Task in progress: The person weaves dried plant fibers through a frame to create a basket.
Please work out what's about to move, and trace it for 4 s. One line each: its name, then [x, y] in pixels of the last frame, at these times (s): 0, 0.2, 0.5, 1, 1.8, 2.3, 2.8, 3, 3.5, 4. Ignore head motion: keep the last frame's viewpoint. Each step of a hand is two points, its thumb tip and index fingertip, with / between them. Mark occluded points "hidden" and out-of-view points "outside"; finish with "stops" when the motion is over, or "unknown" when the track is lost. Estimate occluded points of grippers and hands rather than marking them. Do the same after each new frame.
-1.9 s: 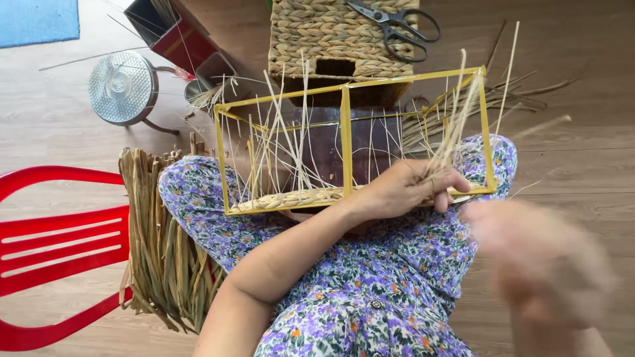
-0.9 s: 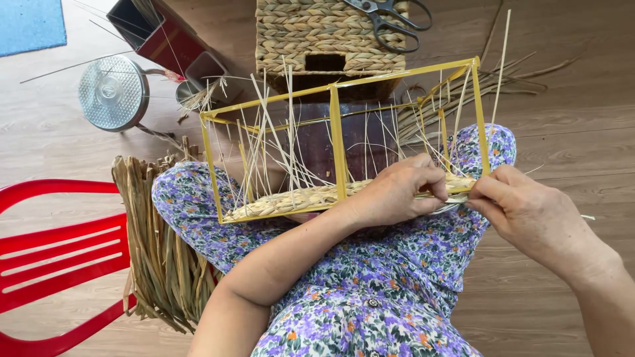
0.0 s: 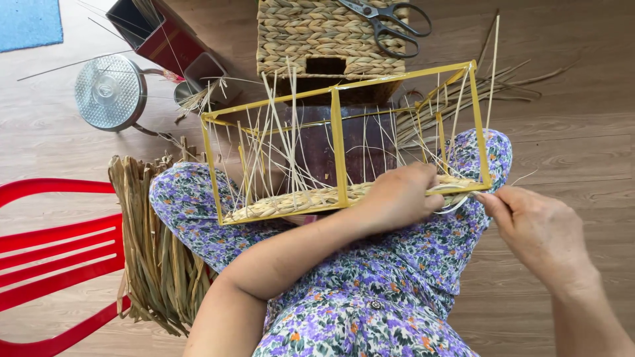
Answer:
yellow wire basket frame with partly woven side: [342, 147] [343, 143] [339, 140] [337, 139] [343, 141] [345, 143] [344, 139] [347, 142] [336, 154] [352, 155]
left hand: [440, 198]/[428, 186] [446, 177]/[437, 187] [442, 169]/[426, 178] [433, 104]/[437, 115] [362, 189]/[361, 185] [379, 198]/[378, 191] [389, 197]/[393, 185] [383, 208]/[384, 187] [300, 218]/[292, 214] [249, 241]/[236, 235]
right hand: [481, 199]/[496, 207] [475, 188]/[477, 194] [497, 188]/[479, 191] [489, 196]/[473, 193] [496, 171]/[495, 172] [435, 180]/[435, 170] [417, 183]/[422, 163] [480, 175]/[482, 178] [533, 172]/[508, 168] [504, 194]/[485, 187]

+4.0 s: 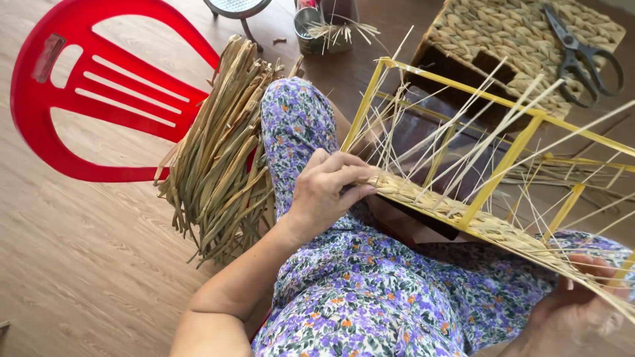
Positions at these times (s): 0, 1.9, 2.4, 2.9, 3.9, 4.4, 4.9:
yellow wire basket frame with partly woven side: [496, 174] [536, 169] [536, 169] [536, 169] [536, 169] [536, 169] [519, 152]
dried fiber strip with thick orange-brown end: hidden [226, 138] [256, 163] [415, 292] [445, 258] [369, 115] hidden
left hand: [371, 188]/[367, 174] [233, 133]/[232, 131] unknown

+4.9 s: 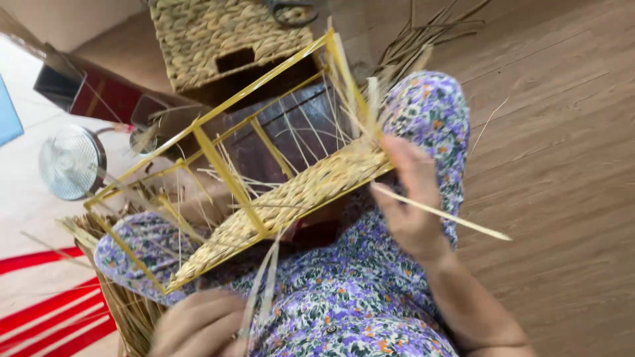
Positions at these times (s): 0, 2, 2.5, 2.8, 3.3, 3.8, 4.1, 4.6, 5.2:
yellow wire basket frame with partly woven side: [248, 178] hidden hidden hidden [231, 176] [191, 255] stops
small loose bundle of dried fiber strips: [417, 42] [435, 124] [447, 99] [433, 114] [433, 114] [433, 114] [433, 114] hidden hidden
small roll of tape with orange core: hidden [404, 107] [467, 107] [451, 120] [451, 120] hidden hidden hidden hidden
long flat tan fiber strip: hidden hidden hidden [432, 140] [464, 77] [374, 125] [299, 190] [322, 196] [299, 209]
right hand: [375, 181]/[388, 142] [409, 118]/[408, 117] [450, 128]/[459, 120] [446, 144]/[447, 143] [467, 124]/[462, 120] [395, 249]/[389, 236] [350, 272]/[344, 261] [315, 212]/[303, 205] [293, 236]/[281, 218]

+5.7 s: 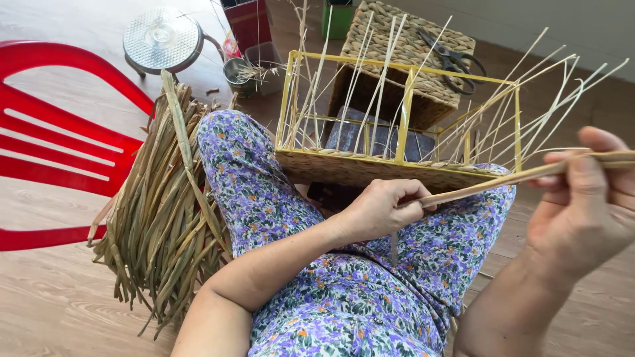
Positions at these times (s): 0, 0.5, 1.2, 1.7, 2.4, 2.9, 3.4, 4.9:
yellow wire basket frame with partly woven side: [399, 124] [399, 124] [373, 108] [396, 125] [394, 135] [377, 124] [377, 122] [383, 125]
long flat tan fiber strip: [516, 178] [472, 205] [400, 184] [432, 189] [421, 198] hidden hidden [338, 188]
left hand: [422, 207]/[430, 206] [360, 186]/[369, 184] [276, 153]/[273, 137] [276, 154]/[274, 144] [281, 166]/[280, 157] [289, 163]/[294, 145] [293, 162]/[298, 139] [307, 161]/[306, 152]
right hand: [583, 151]/[594, 137] [594, 238]/[560, 239] [398, 182]/[393, 182] [439, 188]/[435, 183] [426, 203]/[425, 199] unknown

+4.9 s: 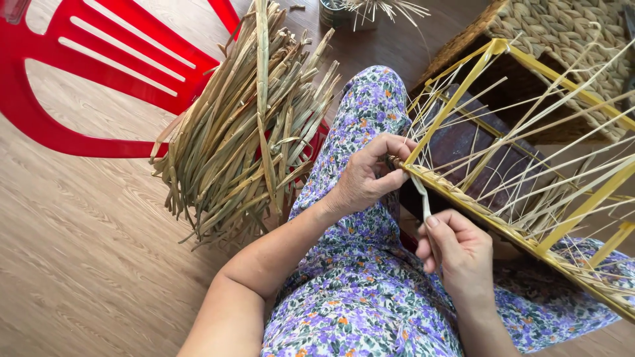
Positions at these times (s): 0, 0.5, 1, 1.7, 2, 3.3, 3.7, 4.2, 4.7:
yellow wire basket frame with partly woven side: [531, 178] [532, 178] [532, 180] [535, 182] [538, 183] [557, 185] [569, 199] [512, 196] [519, 181]
long flat tan fiber strip: [428, 216] [425, 217] [422, 212] [415, 210] [425, 199] [552, 51] [580, 39] [466, 139] [457, 103]
left hand: [405, 173]/[408, 161] [403, 171]/[410, 159] [405, 172]/[409, 161] [399, 153]/[416, 150] [393, 143]/[400, 149] [416, 174]/[416, 165] [401, 179]/[404, 174] [400, 174]/[410, 165] [406, 179]/[412, 163]
right hand: [433, 220]/[424, 232] [432, 220]/[419, 231] [425, 210]/[404, 213] [421, 191]/[405, 199] [429, 210]/[414, 209] [618, 5]/[590, 13] outside [519, 58]/[494, 67] [473, 72]/[464, 91]

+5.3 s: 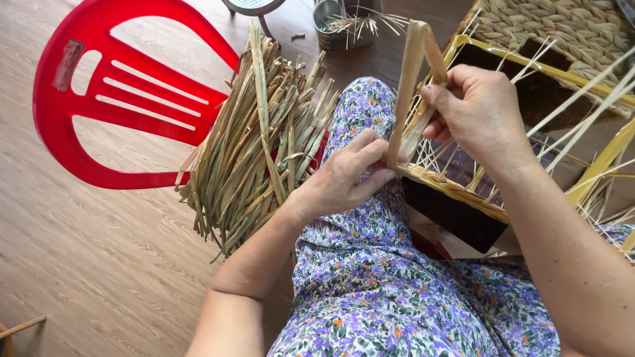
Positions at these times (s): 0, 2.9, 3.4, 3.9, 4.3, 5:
yellow wire basket frame with partly woven side: [516, 169] [518, 166] [533, 168] [523, 166] [511, 172] [514, 170]
long flat tan fiber strip: [411, 74] [520, 249] [492, 57] [459, 62] [437, 84] [430, 103]
left hand: [391, 175]/[397, 158] [386, 171]/[409, 156] [403, 162]/[410, 159] [397, 164]/[399, 166] [398, 183]/[395, 168] [389, 179]/[393, 154]

